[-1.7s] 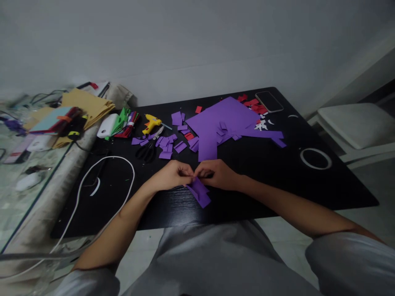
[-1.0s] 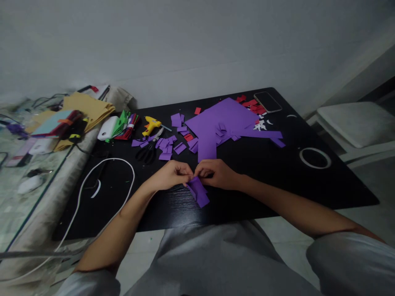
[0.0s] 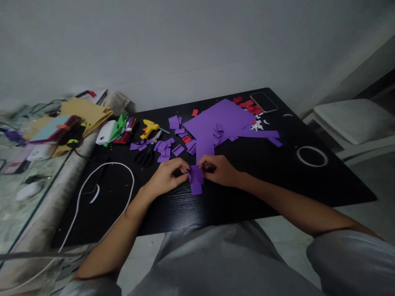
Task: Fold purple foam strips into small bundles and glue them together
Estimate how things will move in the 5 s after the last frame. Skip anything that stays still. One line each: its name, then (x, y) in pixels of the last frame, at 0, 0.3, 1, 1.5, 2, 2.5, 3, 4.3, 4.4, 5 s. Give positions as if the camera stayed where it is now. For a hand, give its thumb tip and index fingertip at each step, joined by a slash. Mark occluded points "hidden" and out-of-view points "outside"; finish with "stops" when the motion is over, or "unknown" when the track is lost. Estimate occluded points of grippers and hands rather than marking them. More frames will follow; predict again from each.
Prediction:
creased purple strip: (196, 178) (194, 178) (194, 168) (194, 167) (195, 166) (192, 169) (196, 165) stops
left hand: (186, 174)/(189, 171) (187, 174)/(188, 172) (193, 170)/(186, 166) (193, 169)/(188, 162) (193, 170)/(190, 161) (184, 169)/(191, 169) (196, 167)/(192, 168) stops
right hand: (200, 172)/(200, 170) (199, 174)/(198, 171) (196, 171)/(201, 161) (196, 171)/(198, 162) (196, 169)/(198, 159) (196, 162)/(196, 170) (195, 167)/(201, 170) (196, 165)/(200, 167) stops

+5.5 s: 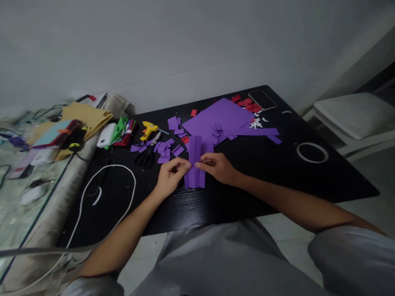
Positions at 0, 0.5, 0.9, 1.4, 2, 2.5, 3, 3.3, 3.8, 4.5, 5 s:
creased purple strip: (195, 163) (195, 164) (196, 162) (195, 163) (194, 165) (193, 165) (192, 166) (188, 164) (191, 167) (186, 177) (192, 171)
left hand: (192, 165)/(190, 167) (191, 164)/(190, 166) (193, 166)/(190, 163) (191, 164)/(190, 167) (194, 166)/(190, 170) (195, 166)/(187, 171) (196, 166)/(191, 170) (191, 162)/(182, 170) (195, 167)/(191, 168) (196, 173)/(197, 167) (191, 167)/(189, 161)

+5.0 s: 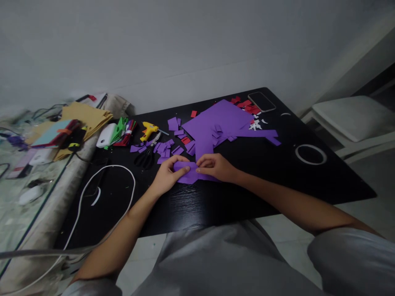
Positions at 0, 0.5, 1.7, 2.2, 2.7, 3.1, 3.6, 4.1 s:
creased purple strip: (191, 172) (193, 172) (196, 177) (201, 182) (198, 173) (197, 167) (194, 168) (193, 172)
left hand: (190, 168)/(189, 162) (188, 166)/(188, 164) (191, 168)/(188, 168) (195, 173)/(194, 175) (182, 157)/(181, 162) (194, 175)/(192, 169) (196, 168)/(193, 168) (193, 172)/(190, 168)
right hand: (196, 172)/(197, 167) (197, 169)/(197, 166) (195, 174)/(196, 174) (196, 177)/(195, 178) (196, 168)/(197, 169) (197, 162)/(202, 159) (196, 172)/(199, 160) (197, 169)/(199, 162)

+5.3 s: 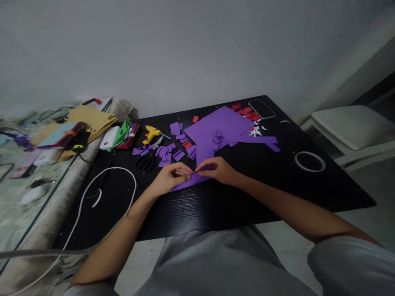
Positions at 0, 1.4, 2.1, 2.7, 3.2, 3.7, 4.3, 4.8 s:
left hand: (192, 178)/(192, 174) (193, 179)/(193, 178) (192, 176)/(192, 178) (192, 177)/(190, 180) (198, 172)/(193, 173) stops
right hand: (197, 174)/(195, 171) (196, 175)/(196, 174) (197, 170)/(200, 170) (204, 152)/(203, 160) (196, 172)/(198, 172) (197, 171)/(199, 168) (199, 170)/(197, 167) (196, 172)/(195, 169)

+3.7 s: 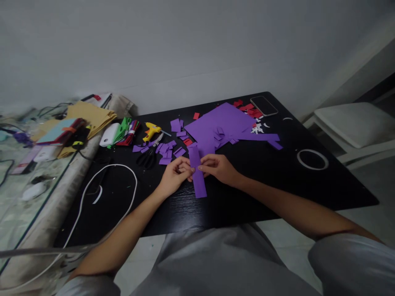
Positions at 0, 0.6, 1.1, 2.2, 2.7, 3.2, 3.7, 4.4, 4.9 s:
creased purple strip: (197, 171) (199, 179) (197, 178) (199, 180) (197, 179) (198, 182) (197, 179) (188, 183) (190, 182)

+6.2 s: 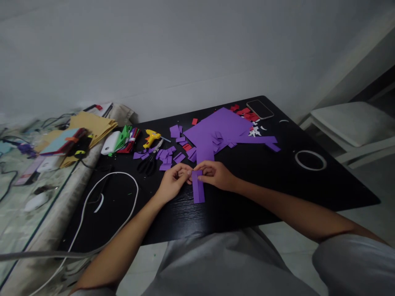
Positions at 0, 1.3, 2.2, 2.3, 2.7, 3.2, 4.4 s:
left hand: (192, 172)/(192, 171) (191, 180)/(196, 176) (191, 185)/(195, 179) (193, 184)/(194, 180) (193, 183)/(194, 179) (194, 185)/(195, 180) (195, 186)/(196, 182)

